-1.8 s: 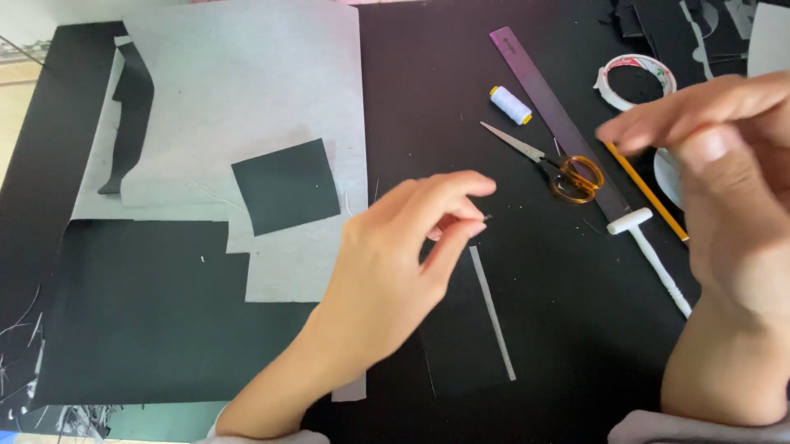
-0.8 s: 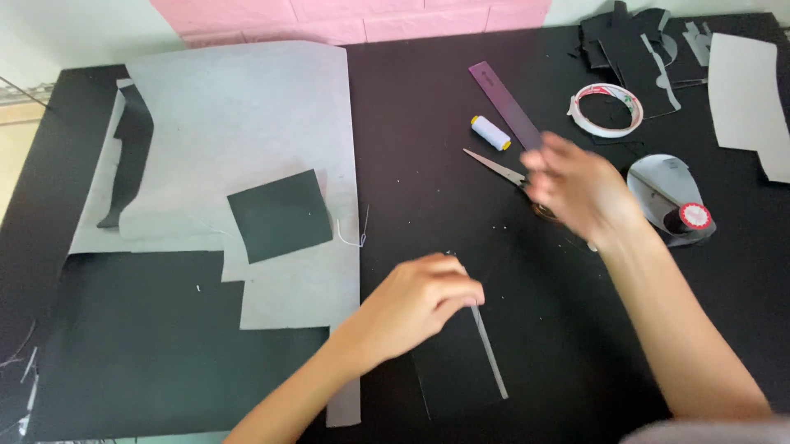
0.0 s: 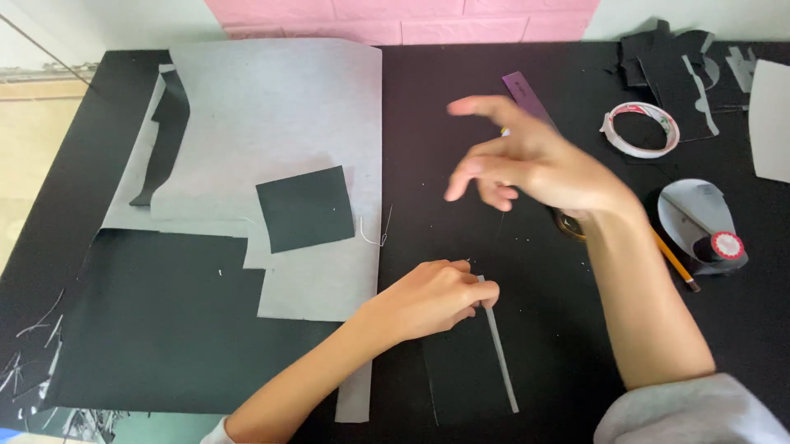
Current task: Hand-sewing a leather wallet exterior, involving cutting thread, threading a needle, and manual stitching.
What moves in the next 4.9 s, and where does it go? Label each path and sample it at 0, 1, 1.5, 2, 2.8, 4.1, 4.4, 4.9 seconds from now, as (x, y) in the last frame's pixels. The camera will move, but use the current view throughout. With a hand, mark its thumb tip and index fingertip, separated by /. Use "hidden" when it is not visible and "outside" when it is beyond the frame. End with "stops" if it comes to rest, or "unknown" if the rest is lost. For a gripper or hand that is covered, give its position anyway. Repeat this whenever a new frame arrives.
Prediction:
length of black thread: hidden hidden hidden hidden (478, 257) (478, 224) (488, 218) (482, 202)
left hand: (469, 309)/(472, 308) (534, 308)/(547, 313) (605, 377)/(613, 379) outside (471, 257)/(474, 266) (467, 196)/(458, 230) (481, 223)/(481, 215) (452, 197)/(466, 196)
right hand: (470, 172)/(449, 110) (522, 117)/(483, 20) (465, 113)/outside (456, 256)/(434, 251) (498, 235)/(483, 222) (491, 226)/(489, 233) (501, 218)/(499, 220) (505, 217)/(503, 219)

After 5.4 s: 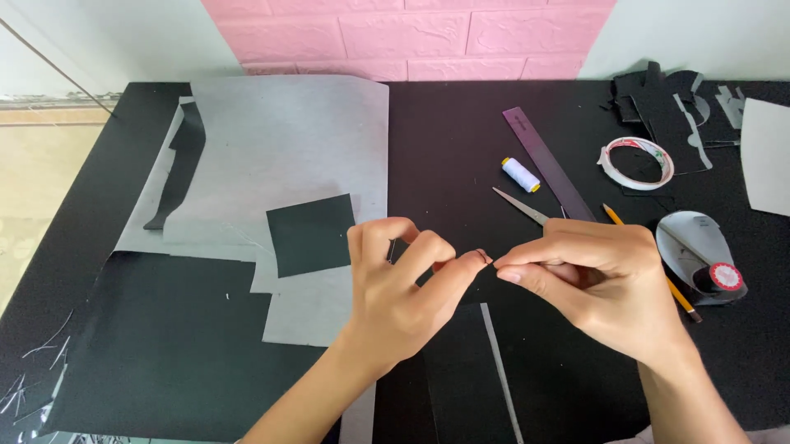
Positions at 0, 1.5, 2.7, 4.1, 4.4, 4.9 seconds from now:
length of black thread: (490, 260) (479, 250) hidden (486, 273) (483, 260) (505, 233)
left hand: (472, 235)/(477, 262) (472, 234)/(476, 222) (481, 261)/(469, 283) (442, 277)/(439, 295) (434, 265)/(435, 280) (480, 267)/(466, 241)
right hand: (504, 271)/(503, 272) (479, 275)/(479, 276) (486, 286)/(483, 279) (501, 269)/(501, 273) (511, 251)/(507, 253) (547, 216)/(547, 220)

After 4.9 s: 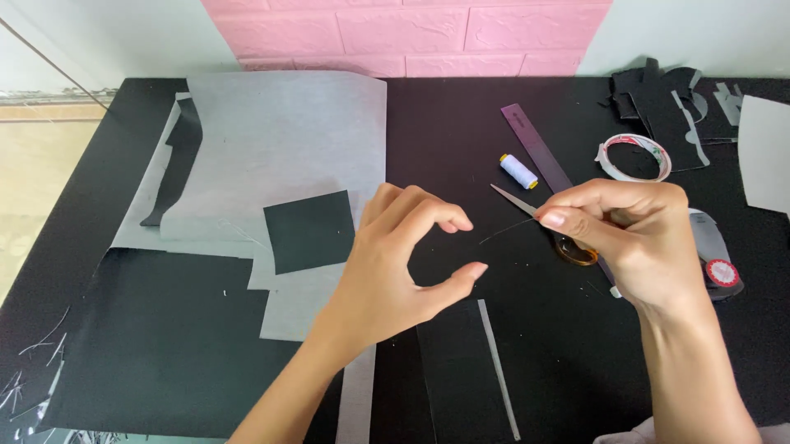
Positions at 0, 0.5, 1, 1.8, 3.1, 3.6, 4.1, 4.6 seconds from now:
orange-handled scissors: (555, 232) (555, 232) (551, 223) (542, 204) (493, 259) (492, 255) (536, 196) (520, 196)
sewing needle: hidden hidden (478, 273) (434, 284) stops
length of black thread: (505, 229) (491, 228) (483, 255) hidden (416, 223) (417, 223) hidden hidden
left hand: (479, 263)/(465, 237) (457, 227)/(452, 242) (482, 250)/(488, 240) (456, 231)/(453, 234) (439, 216)/(437, 223) (443, 217)/(439, 213) (425, 197)/(429, 197) (375, 186)/(381, 186)
right hand: (547, 212)/(547, 217) (531, 218)/(528, 223) (561, 228)/(567, 215) (539, 289)/(505, 212) (494, 343)/(481, 280) (480, 313)/(478, 279) (530, 227)/(559, 223) (527, 224)/(529, 207)

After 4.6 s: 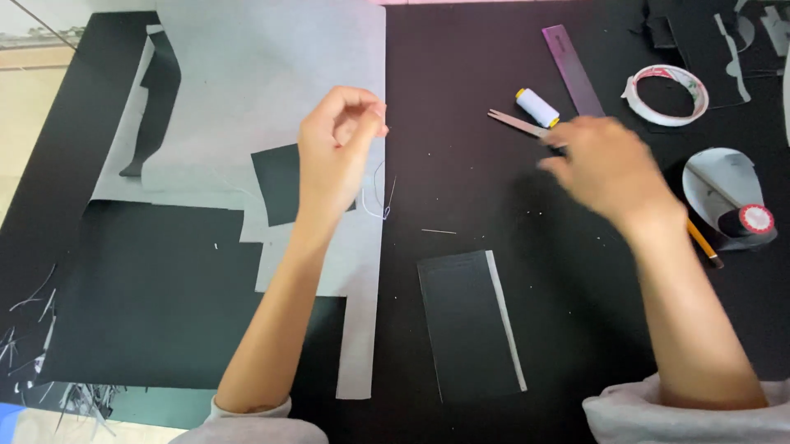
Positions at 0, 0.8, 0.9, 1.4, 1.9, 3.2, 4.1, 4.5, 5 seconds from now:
orange-handled scissors: (538, 133) (566, 144) stops
black leather wallet panel: (472, 323) (472, 323) (472, 323) (472, 323) (472, 323) (472, 323) (487, 346) (471, 289) (515, 257)
sewing needle: (438, 231) (425, 207) (422, 218) (410, 209) (410, 205) (683, 130) hidden hidden (622, 303)
left hand: (374, 113)/(381, 114) (430, 219)/(433, 188) (427, 215)/(432, 199) (412, 195)/(410, 183) (416, 198)/(406, 172) (448, 281)/(427, 244) (444, 327)/(437, 285) (468, 261)/(461, 249) (528, 212)/(537, 170)
right hand: (545, 164)/(549, 145) (455, 203)/(452, 210) (452, 208)/(448, 212) (459, 211)/(446, 188) (452, 227)/(435, 206) (690, 137)/(676, 165) (505, 284)/(499, 286) (525, 262)/(520, 270) (608, 219)/(597, 208)

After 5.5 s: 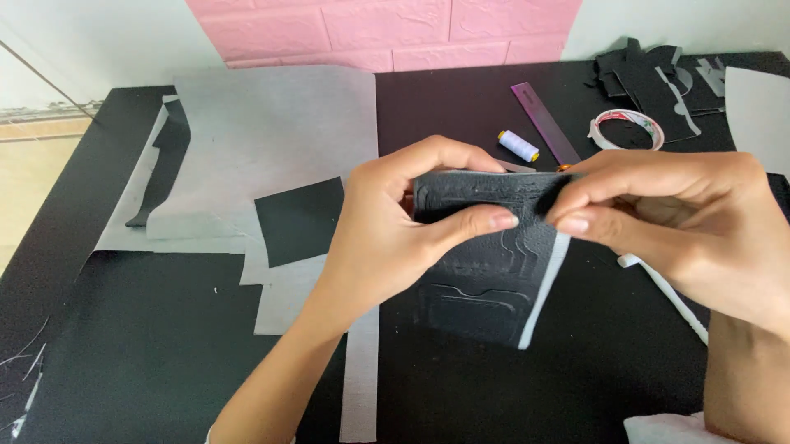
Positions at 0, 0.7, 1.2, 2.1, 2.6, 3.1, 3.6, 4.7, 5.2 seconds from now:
black leather wallet panel: (488, 259) (502, 262) (519, 271) (530, 260) (516, 316) (499, 318) (497, 323) (508, 272) (522, 319)
sewing needle: hidden hidden (565, 213) (599, 234) (580, 240) (575, 258) (570, 270) hidden (585, 239)
left hand: (513, 218)/(499, 182) (520, 230)/(521, 216) (531, 237)/(534, 198) (545, 238)/(538, 196) (549, 266)/(549, 248) (548, 268)/(546, 258) (548, 266)/(547, 265) (530, 232)/(507, 177) (557, 283)/(522, 244)
right hand: (563, 217)/(558, 224) (547, 244)/(547, 252) (586, 220)/(573, 215) (667, 249)/(624, 220) (617, 237)/(590, 231) (604, 242)/(575, 248) (599, 245)/(573, 261) (677, 192)/(650, 182) (615, 234)/(602, 238)

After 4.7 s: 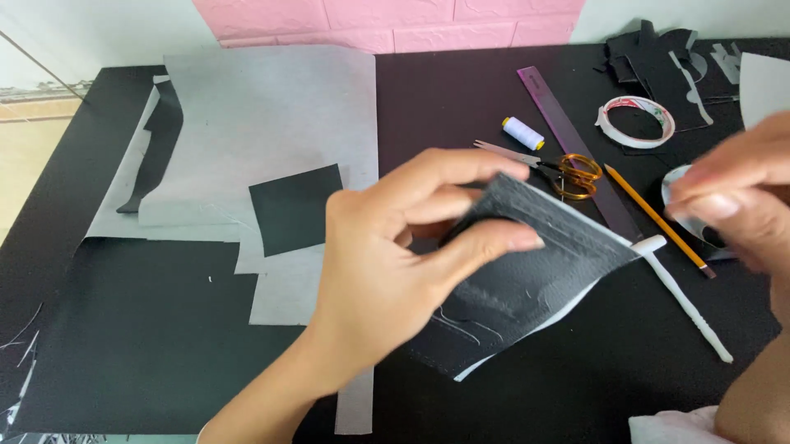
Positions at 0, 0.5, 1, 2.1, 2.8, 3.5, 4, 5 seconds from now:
black leather wallet panel: (512, 277) (526, 328) (523, 217) (588, 277) (539, 304) (547, 278) (547, 281) (559, 317)
sewing needle: hidden (593, 240) (625, 270) (617, 308) (577, 229) (591, 240) (592, 241) (599, 261)
left hand: (537, 235)/(514, 175) (565, 290)/(529, 248) (530, 294)/(532, 317) (552, 304)/(560, 264) (562, 276)/(515, 242) (564, 274)/(529, 245) (565, 280)/(531, 247) (582, 314)/(564, 264)
right hand: (694, 191)/(665, 180) (626, 235)/(612, 239) (674, 259)/(640, 257) (678, 313)/(640, 278) (606, 240)/(598, 234) (626, 238)/(612, 235) (629, 244)/(607, 239) (622, 257)/(599, 250)

